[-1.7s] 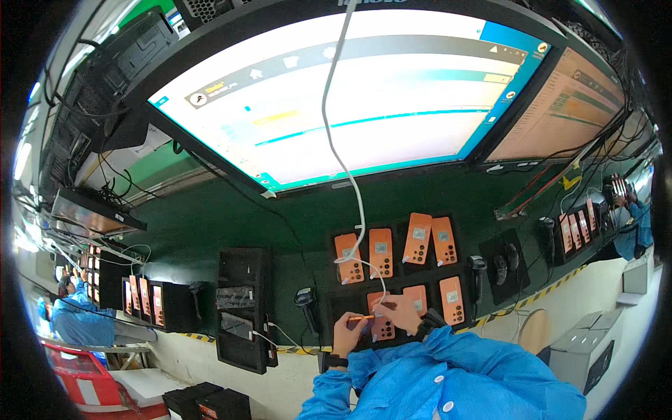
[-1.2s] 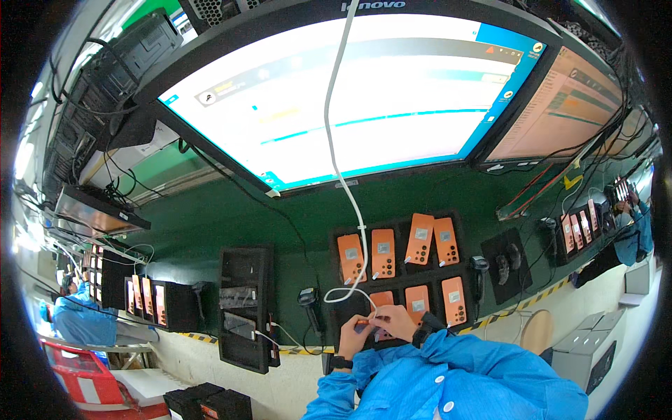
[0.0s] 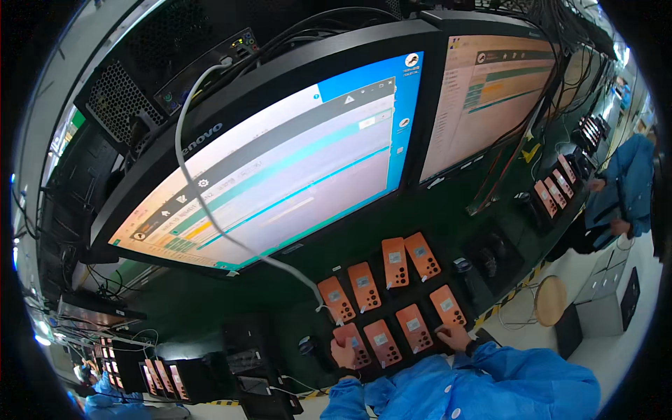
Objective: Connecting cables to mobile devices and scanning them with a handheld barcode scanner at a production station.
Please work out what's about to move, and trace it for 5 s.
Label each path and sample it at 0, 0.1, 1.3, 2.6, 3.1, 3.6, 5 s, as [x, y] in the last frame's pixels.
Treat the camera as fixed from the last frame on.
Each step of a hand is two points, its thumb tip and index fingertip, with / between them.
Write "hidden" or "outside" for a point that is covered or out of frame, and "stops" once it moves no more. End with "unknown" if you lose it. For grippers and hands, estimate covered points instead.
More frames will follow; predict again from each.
orange smartphone: [352, 345] [353, 346] [321, 306] stops
left hand: [350, 340]/[342, 339] [351, 341]/[340, 338] outside outside [168, 401]/[168, 399] [157, 358]/[160, 361] [157, 354]/[162, 357]
right hand: [436, 336]/[436, 333] [448, 335]/[448, 332] [466, 333]/[466, 330] outside [179, 386]/[172, 374] [161, 356]/[166, 353] [168, 351]/[172, 354]

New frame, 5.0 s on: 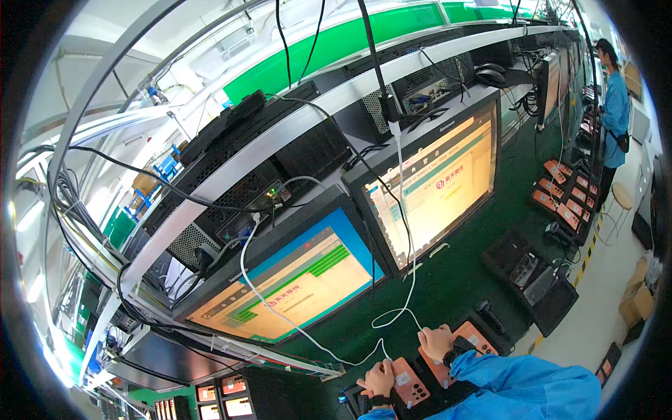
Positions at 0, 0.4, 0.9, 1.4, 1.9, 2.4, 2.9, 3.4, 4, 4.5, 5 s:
white USB cable: [281, 316] [291, 317] [296, 320] [293, 321] [305, 322] [284, 329] [282, 339] [261, 345] [275, 332] [334, 303] [352, 321]
white USB cable: [414, 268] [417, 272] [418, 273] [414, 273] [420, 279] [478, 249] [469, 250] [464, 232] [469, 219] [423, 276] [427, 283]
black foam phone tray: [425, 373] [425, 373] [425, 373] [425, 373] [425, 373] [431, 379] [425, 378] [386, 325] [369, 308] [338, 315] [338, 315]
orange smartphone: [406, 382] [410, 382] [409, 384] [414, 390] [407, 392] [402, 388] [394, 380] [364, 327] [355, 313] [329, 320] [329, 320]
orange smartphone: [439, 363] [440, 366] [439, 366] [438, 364] [435, 373] [433, 368] [425, 361] [388, 312] [376, 299] [349, 307] [349, 307]
left hand: [387, 361]/[387, 368] [394, 355]/[394, 362] [396, 356]/[396, 364] [407, 377]/[405, 374] [404, 377]/[403, 371] [355, 418]/[354, 418] outside [341, 372]/[339, 377] [359, 341]/[356, 341] [402, 382]/[408, 393] [361, 399]/[349, 398]
right hand: [420, 335]/[426, 337] [419, 337]/[426, 339] [420, 338]/[426, 340] [421, 340]/[428, 341] [428, 344]/[430, 341] [502, 340]/[507, 333] [500, 343]/[512, 338] [460, 297]/[471, 297] [445, 287]/[450, 287] [409, 375]/[406, 381] [426, 370]/[425, 381]

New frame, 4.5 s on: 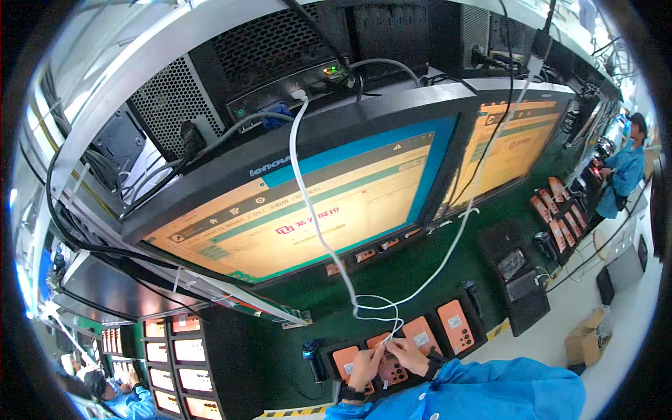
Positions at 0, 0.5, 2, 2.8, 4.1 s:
white USB cable: [326, 244] [334, 280] [331, 270] [333, 257] [296, 290]
white USB cable: [458, 236] [470, 237] [454, 250] [456, 241] [426, 249]
black and blue barcode scanner: [313, 358] [314, 356] [321, 386] [305, 362] [305, 362]
left hand: [380, 349]/[382, 361] [321, 356]/[308, 352] [334, 389]/[332, 394] [362, 361]/[341, 351] [364, 369]/[360, 367]
right hand: [389, 342]/[382, 347] [407, 340]/[403, 351] [393, 349]/[387, 352] [393, 341]/[388, 345] [360, 361]/[361, 359]

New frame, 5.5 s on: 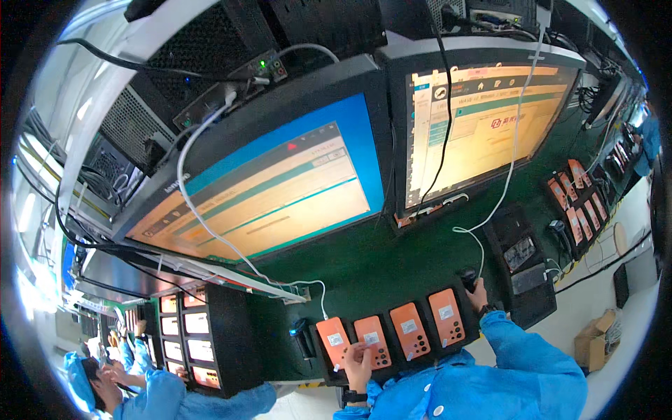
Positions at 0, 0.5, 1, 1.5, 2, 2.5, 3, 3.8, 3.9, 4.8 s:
white USB cable: [503, 196] [477, 216] [474, 229] [497, 183] [438, 189] [437, 215] [462, 209] [439, 233] [443, 243] [407, 285]
black barcode scanner: [471, 283] [477, 305] [471, 326] [483, 274] [471, 278] stops
left hand: [366, 349]/[365, 346] [373, 347]/[373, 345] [389, 349]/[390, 347] [435, 309]/[430, 299] [434, 307]/[425, 301] [434, 302]/[429, 298] [452, 306]/[446, 297] [455, 325]/[450, 316] [455, 324]/[450, 316] outside
right hand: [464, 290]/[474, 284] [472, 306]/[478, 298] [467, 329]/[473, 321] [478, 280]/[490, 276] [469, 277]/[478, 278] [439, 307]/[443, 299] [470, 283]/[468, 285] [461, 314]/[457, 312] [461, 316]/[458, 313] [449, 289]/[453, 270]

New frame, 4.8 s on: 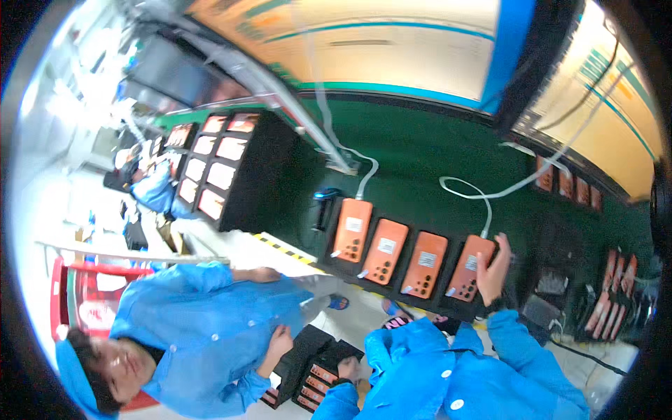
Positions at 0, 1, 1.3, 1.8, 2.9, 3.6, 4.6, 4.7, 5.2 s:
left hand: [357, 358]/[359, 358] [387, 379]/[389, 376] [419, 399]/[415, 396] [433, 415]/[427, 409] [412, 418]/[404, 414] [408, 414]/[403, 408] [383, 419]/outside [381, 419]/outside [355, 410]/[355, 408]
right hand: [484, 255]/[500, 240] [389, 356]/[386, 353] [393, 372]/[392, 370] [404, 386]/[406, 380] [405, 392]/[408, 389] [408, 385]/[409, 386] [394, 413]/[386, 405] [392, 414]/[383, 400] [345, 417]/[343, 398]

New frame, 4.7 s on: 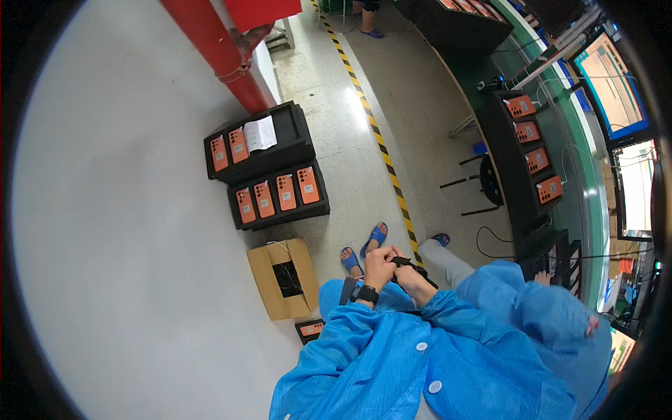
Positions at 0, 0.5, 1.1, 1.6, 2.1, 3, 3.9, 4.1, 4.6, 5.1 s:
left hand: [392, 261]/[386, 261] [393, 220]/[392, 219] [389, 226]/[384, 225] [384, 193]/[381, 190] [384, 206]/[382, 204] [380, 214]/[379, 213] [381, 248]/[384, 241] [377, 231]/[379, 228] [341, 196]/[330, 199] [329, 210]/[336, 205]
right hand: [389, 270]/[389, 247] [389, 215]/[387, 197] [371, 236]/[392, 213] [353, 215]/[375, 203] [367, 221]/[378, 218] [384, 228]/[391, 231] [386, 239]/[392, 237] [408, 234]/[397, 235] [426, 272]/[419, 278] [426, 306]/[418, 311]

